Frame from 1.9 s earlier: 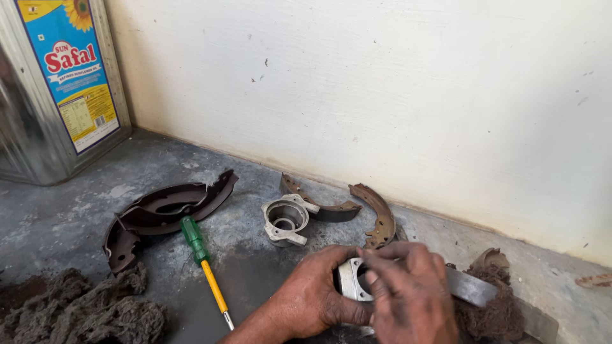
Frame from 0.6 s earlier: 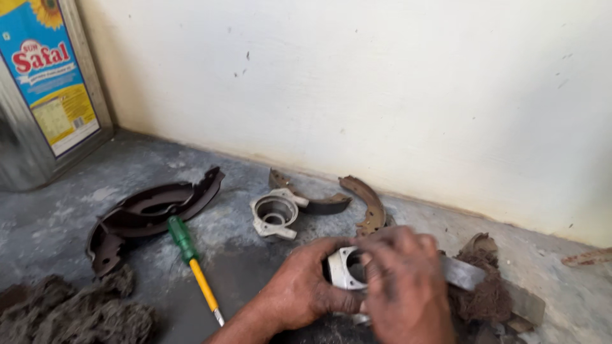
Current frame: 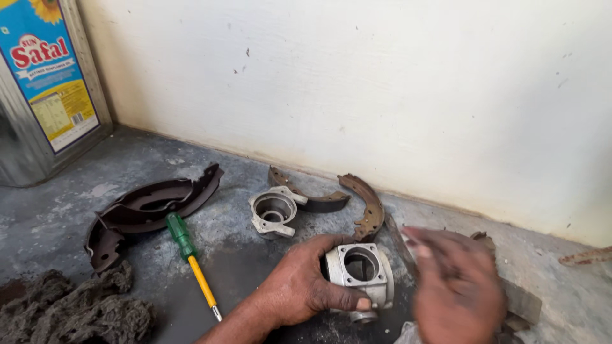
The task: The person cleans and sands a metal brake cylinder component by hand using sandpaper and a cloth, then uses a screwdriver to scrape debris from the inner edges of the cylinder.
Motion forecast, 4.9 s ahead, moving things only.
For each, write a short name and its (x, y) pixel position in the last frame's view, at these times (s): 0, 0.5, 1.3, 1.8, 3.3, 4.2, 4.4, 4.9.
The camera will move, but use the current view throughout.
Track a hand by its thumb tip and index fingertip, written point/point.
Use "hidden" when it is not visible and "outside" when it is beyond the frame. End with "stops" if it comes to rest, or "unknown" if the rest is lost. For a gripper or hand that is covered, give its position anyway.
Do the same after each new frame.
folded red and green sandpaper: (409, 241) (430, 259) (355, 288) (359, 293) hidden hidden hidden hidden
right hand: (425, 261)/(416, 240) (428, 261)/(445, 240) (366, 299)/(349, 293) (374, 301)/(358, 292) (365, 264)/(354, 254) (360, 275)/(366, 251) (345, 288)/(355, 258) (350, 291)/(355, 263)

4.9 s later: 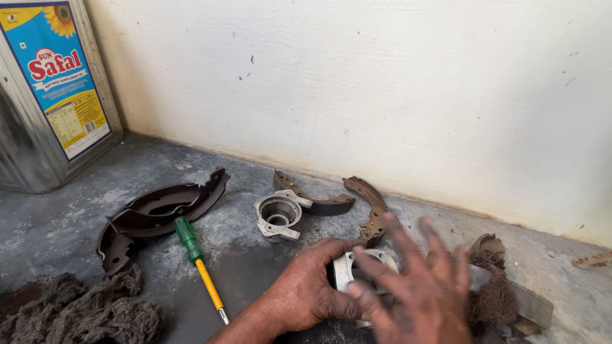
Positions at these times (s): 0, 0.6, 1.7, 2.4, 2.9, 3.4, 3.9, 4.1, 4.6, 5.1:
silver cylinder housing with square four-hole flange: (359, 272) (360, 280) (371, 280) (371, 281) (370, 282) (372, 280) (371, 278) (379, 279) (368, 280) (367, 279)
folded red and green sandpaper: hidden (411, 285) (401, 256) (406, 257) (412, 261) (426, 263) (409, 257) (427, 251) (395, 258) (388, 264)
left hand: (368, 315)/(361, 243) (364, 315)/(352, 245) (386, 321)/(365, 245) (387, 321)/(364, 244) (384, 323)/(363, 243) (388, 320)/(360, 244) (382, 314)/(356, 237) (388, 324)/(364, 240) (382, 326)/(356, 238) (377, 318)/(361, 240)
right hand: (354, 294)/(359, 265) (423, 266)/(439, 263) (398, 258)/(395, 251) (411, 259)/(400, 259) (401, 261)/(400, 254) (413, 258)/(421, 253) (408, 260)/(409, 250) (417, 249)/(420, 239) (388, 253)/(392, 245) (385, 263)/(386, 255)

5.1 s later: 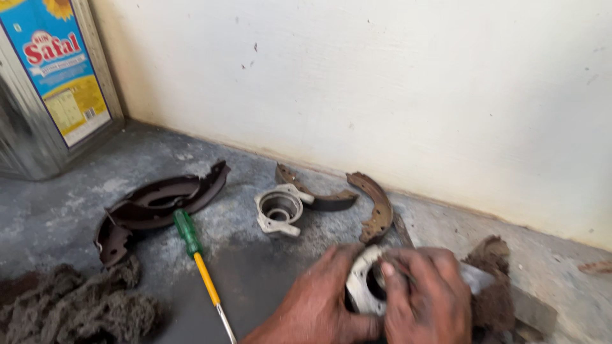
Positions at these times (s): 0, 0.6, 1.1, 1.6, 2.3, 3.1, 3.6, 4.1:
silver cylinder housing with square four-hole flange: (370, 283) (373, 297) (370, 293) (371, 299) (369, 298) (373, 295) stops
left hand: (380, 324)/(365, 241) (362, 291)/(357, 250) (382, 335)/(366, 252) (385, 340)/(367, 255) (392, 337)/(369, 257) (393, 340)/(369, 253) stops
right hand: (389, 266)/(390, 257) (399, 268)/(398, 268) (380, 263)/(392, 264) (378, 261)/(392, 267) (375, 261)/(387, 270) (378, 260)/(393, 267) stops

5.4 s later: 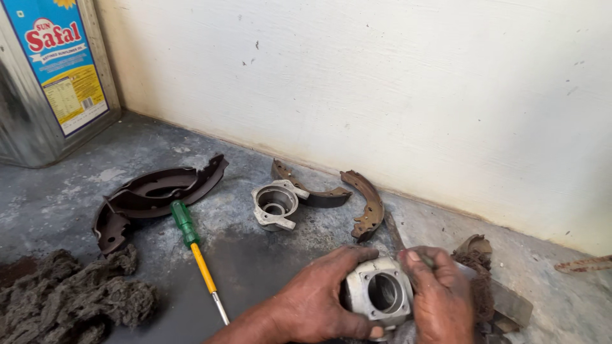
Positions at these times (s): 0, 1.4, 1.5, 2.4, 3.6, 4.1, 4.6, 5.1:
silver cylinder housing with square four-hole flange: (380, 292) (364, 286) (365, 285) (355, 275) (364, 278) (349, 288) (348, 296) (359, 266)
folded red and green sandpaper: (417, 258) (408, 257) (409, 256) (403, 249) (411, 254) (399, 262) (398, 276) (405, 243)
left hand: (377, 339)/(371, 253) (348, 323)/(346, 236) outside/(300, 276) outside/(187, 330) outside/(197, 330) (395, 281)/(383, 267) (390, 273)/(384, 272) (347, 282)/(343, 263)
right hand: (413, 257)/(408, 255) (404, 251)/(399, 249) (405, 249)/(401, 249) (400, 243)/(397, 251) (407, 246)/(406, 248) (395, 263)/(391, 264) (396, 259)/(393, 261) (399, 235)/(394, 238)

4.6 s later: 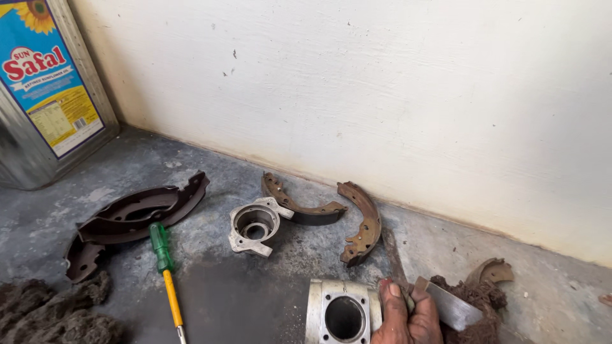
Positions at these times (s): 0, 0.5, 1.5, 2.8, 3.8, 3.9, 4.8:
silver cylinder housing with square four-hole flange: (343, 314) (353, 285) (352, 306) (345, 299) (343, 293) (345, 293) (348, 295)
folded red and green sandpaper: (401, 295) (405, 260) (403, 268) (408, 311) (398, 289) (388, 280) (392, 294)
left hand: (396, 288)/(391, 286) (348, 296)/(345, 275) outside/(347, 274) outside/(350, 256) outside/(337, 246) outside/(338, 249) outside/(339, 251)
right hand: (399, 275)/(397, 277) (397, 251)/(393, 253) (401, 264)/(402, 260) (382, 315)/(397, 316) (385, 289)/(383, 275) (373, 279)/(378, 273) (369, 296)/(384, 304)

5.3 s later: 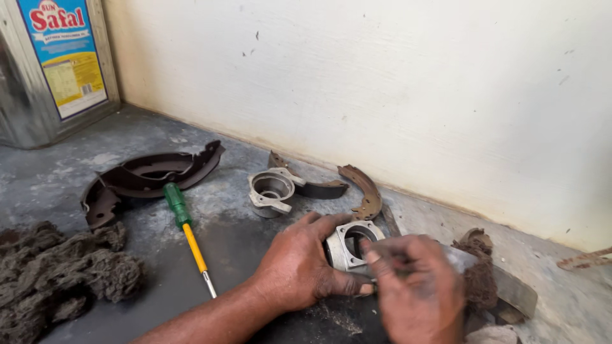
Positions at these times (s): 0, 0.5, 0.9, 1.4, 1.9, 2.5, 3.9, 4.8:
folded red and green sandpaper: (379, 254) (377, 256) (375, 264) (453, 260) (420, 261) (411, 263) (393, 260) (399, 250)
left hand: (365, 298)/(346, 215) (364, 297)/(346, 215) (365, 299)/(345, 216) (364, 303)/(350, 216) (357, 295)/(343, 218) (357, 286)/(372, 250) (364, 283)/(347, 214) (365, 284)/(349, 214)
right hand: (371, 255)/(376, 260) (367, 259)/(373, 261) (369, 256)/(377, 264) (442, 244)/(443, 244) (415, 265)/(413, 250) (412, 262)/(413, 246) (387, 258)/(387, 255) (392, 261)/(392, 264)

